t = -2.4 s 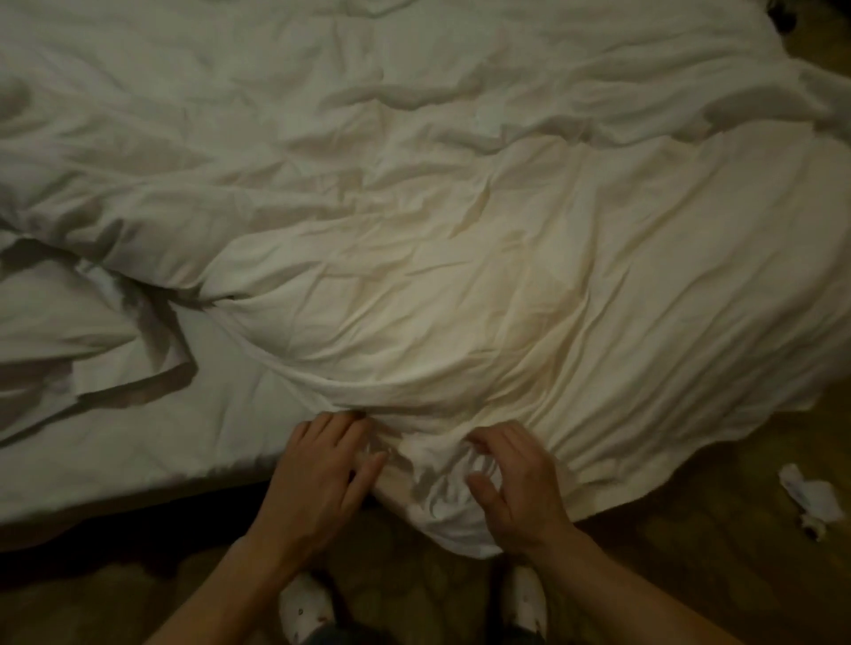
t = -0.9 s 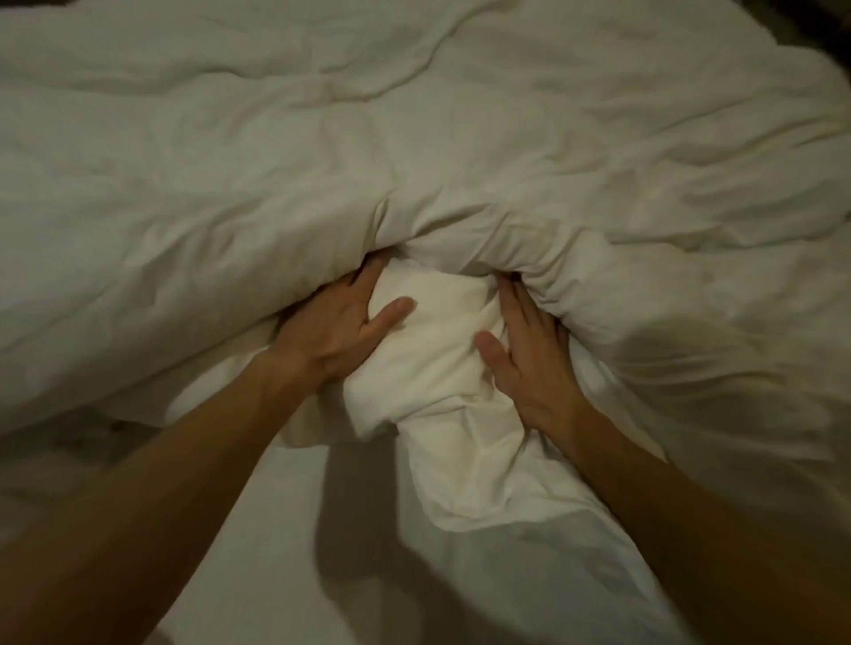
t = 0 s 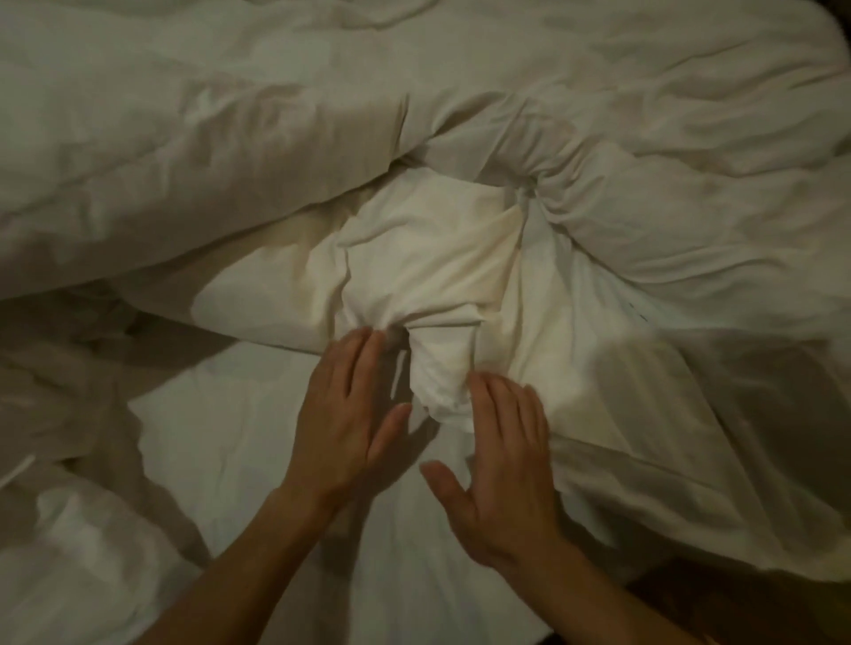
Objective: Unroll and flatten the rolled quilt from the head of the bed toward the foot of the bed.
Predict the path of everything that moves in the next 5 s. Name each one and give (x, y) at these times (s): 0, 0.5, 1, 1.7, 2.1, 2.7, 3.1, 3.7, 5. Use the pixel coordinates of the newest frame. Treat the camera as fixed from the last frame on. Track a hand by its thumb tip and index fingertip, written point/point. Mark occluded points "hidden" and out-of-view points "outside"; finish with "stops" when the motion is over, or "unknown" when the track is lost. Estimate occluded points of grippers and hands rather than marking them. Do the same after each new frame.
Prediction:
white quilt: (452, 186) (478, 196) (488, 387) (489, 401) (468, 381) (381, 404) outside outside hidden
left hand: (406, 390)/(378, 331) (417, 367)/(381, 307) outside/(367, 492) (453, 533)/(421, 443) (356, 547)/(362, 470) (283, 569)/(303, 503) outside outside unknown
right hand: (430, 449)/(469, 380) (549, 380)/(513, 388) outside (609, 572)/(574, 547) (398, 573)/(425, 497) (369, 495)/(350, 473) outside outside unknown

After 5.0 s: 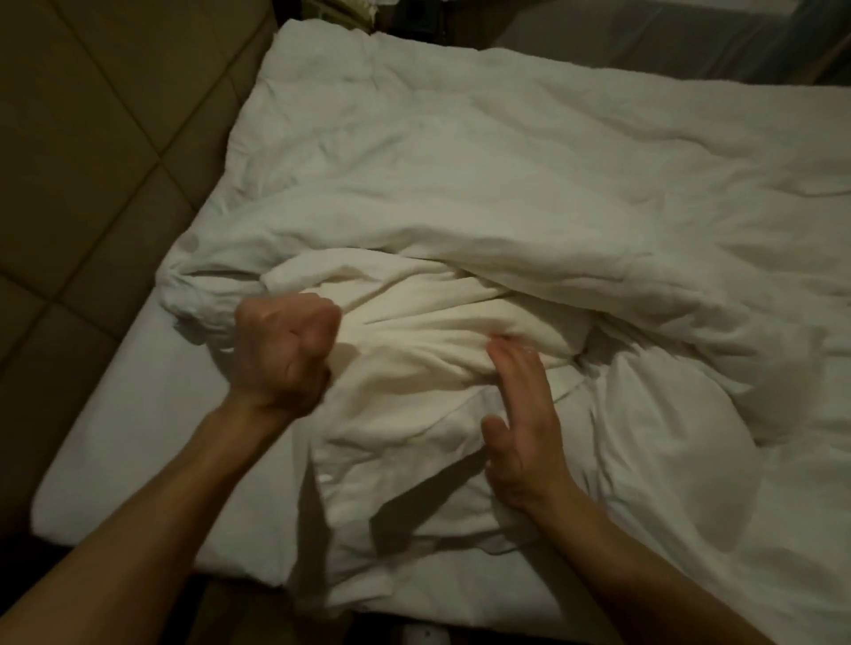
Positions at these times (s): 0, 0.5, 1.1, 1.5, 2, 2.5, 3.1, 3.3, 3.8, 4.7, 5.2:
white quilt: (558, 266) (486, 275) (512, 302) (456, 290) (224, 285) (272, 320) (523, 334) (555, 346) (563, 398) (550, 295) (550, 295)
left hand: (337, 290)/(324, 338) (266, 379)/(252, 408) (399, 397)/(360, 386) (330, 391)/(293, 394) outside (73, 413)/(88, 402) (505, 484)/(475, 442) (521, 446)/(477, 456) (490, 623)/(423, 630) outside/(637, 578) outside
right hand: (496, 397)/(494, 342) (403, 380)/(417, 408) (439, 418)/(449, 358) (388, 398)/(410, 389) outside/(56, 428) (105, 426)/(155, 414) (562, 513)/(585, 457) (584, 473)/(577, 475) (575, 620)/(568, 644) outside/(795, 636) outside

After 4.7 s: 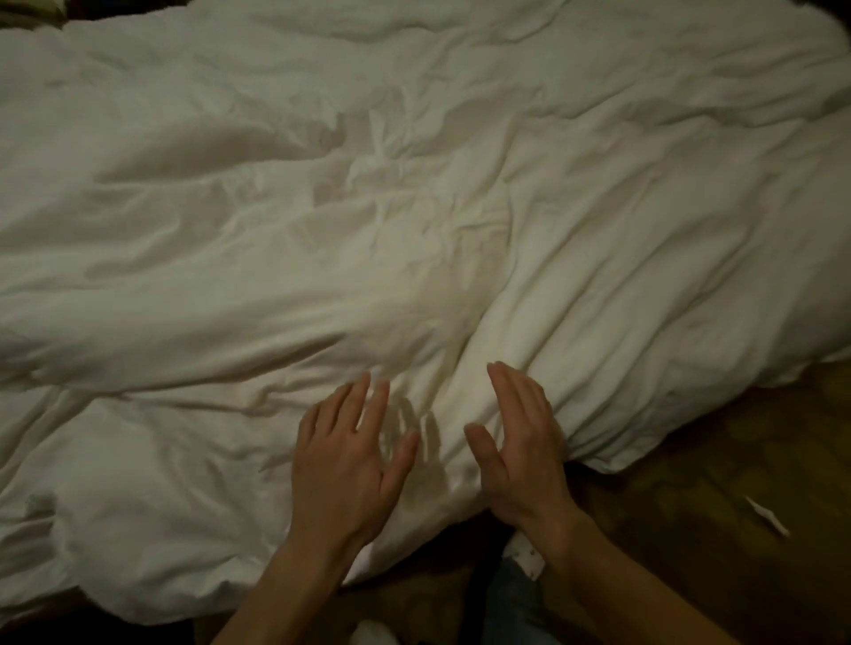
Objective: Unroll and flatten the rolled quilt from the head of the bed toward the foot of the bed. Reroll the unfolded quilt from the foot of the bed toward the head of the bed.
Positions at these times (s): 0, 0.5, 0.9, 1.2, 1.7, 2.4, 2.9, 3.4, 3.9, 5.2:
white quilt: (399, 239) (399, 239) (399, 239) (399, 239) (399, 239) (399, 239) (399, 239) (399, 239) (399, 239) outside
left hand: (417, 416)/(386, 379) (772, 165)/(687, 130) outside outside outside outside outside outside outside outside
right hand: (479, 406)/(498, 359) outside outside outside outside outside outside outside outside outside

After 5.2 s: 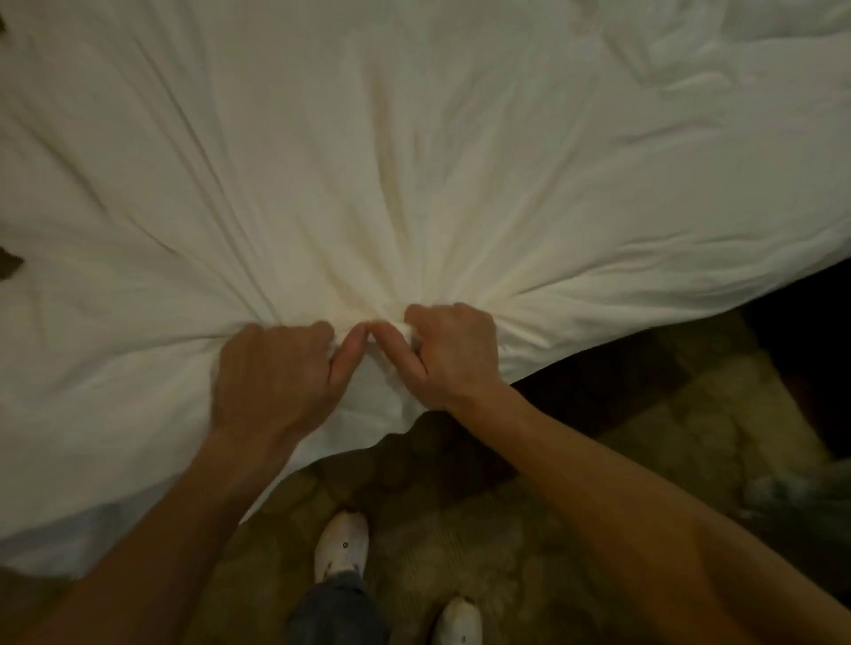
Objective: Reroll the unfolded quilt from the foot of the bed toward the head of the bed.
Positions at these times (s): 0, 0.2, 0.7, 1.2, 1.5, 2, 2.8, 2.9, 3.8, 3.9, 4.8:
white quilt: (412, 186) (404, 188) (422, 188) (422, 188) (422, 188) (694, 161) (820, 96) (820, 96) (819, 90) (810, 97) outside
left hand: (358, 322)/(316, 370) (414, 458)/(353, 518) (445, 500)/(390, 506) (786, 319)/(715, 309) (780, 257)/(717, 246) (732, 226)/(688, 231) outside/(817, 222) outside outside outside outside
right hand: (382, 316)/(421, 353) (456, 441)/(487, 468) (610, 541)/(576, 467) outside (837, 267)/(823, 242) (749, 225)/(741, 224) outside outside outside outside outside

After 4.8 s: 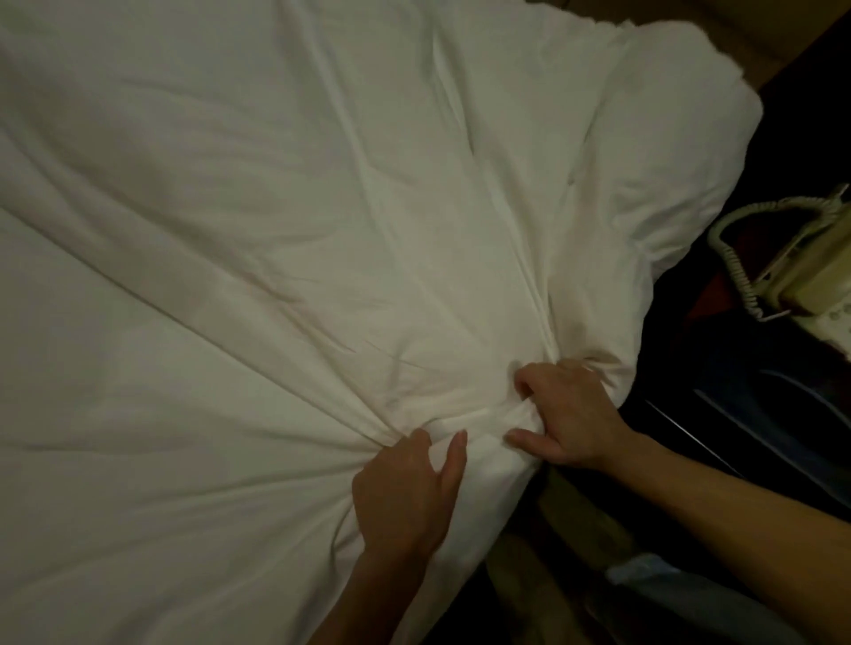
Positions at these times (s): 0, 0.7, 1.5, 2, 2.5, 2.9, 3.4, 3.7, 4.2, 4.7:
white quilt: (279, 279) (285, 152) (434, 68) (409, 59) outside outside outside outside outside outside
left hand: (456, 425)/(434, 467) (537, 193)/(496, 175) (572, 92)/(562, 152) (567, 63)/(543, 104) outside outside/(393, 9) outside outside outside outside
right hand: (507, 415)/(524, 380) (543, 203)/(540, 156) (660, 121)/(665, 149) (612, 81)/(604, 91) outside outside/(471, 43) outside outside/(516, 40) outside outside

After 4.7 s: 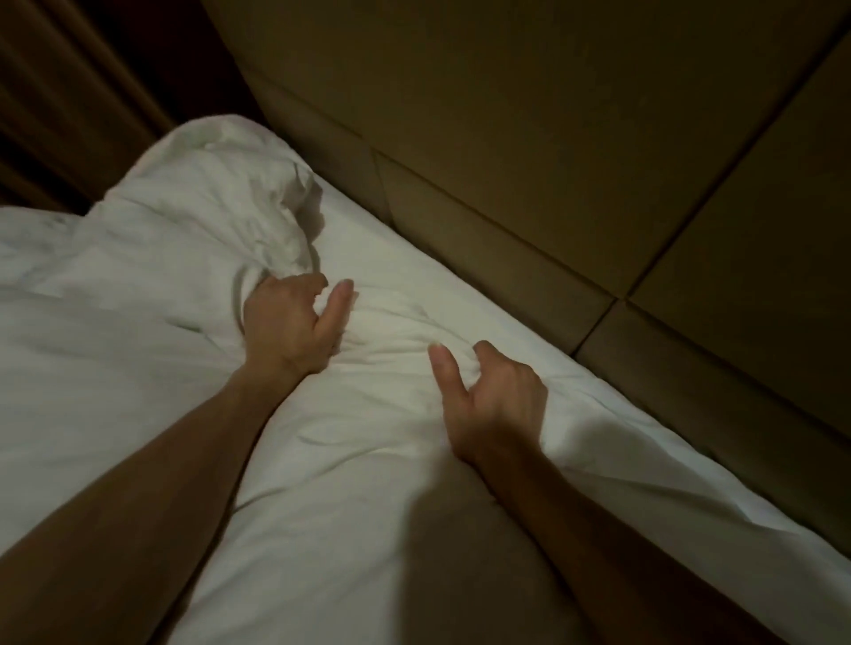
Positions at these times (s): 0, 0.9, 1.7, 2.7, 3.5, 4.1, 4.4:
white quilt: (253, 412) (329, 364) (240, 535) stops
left hand: (337, 276)/(317, 315) (428, 254)/(398, 249) unknown
right hand: (430, 352)/(461, 354) (494, 341)/(524, 350) unknown

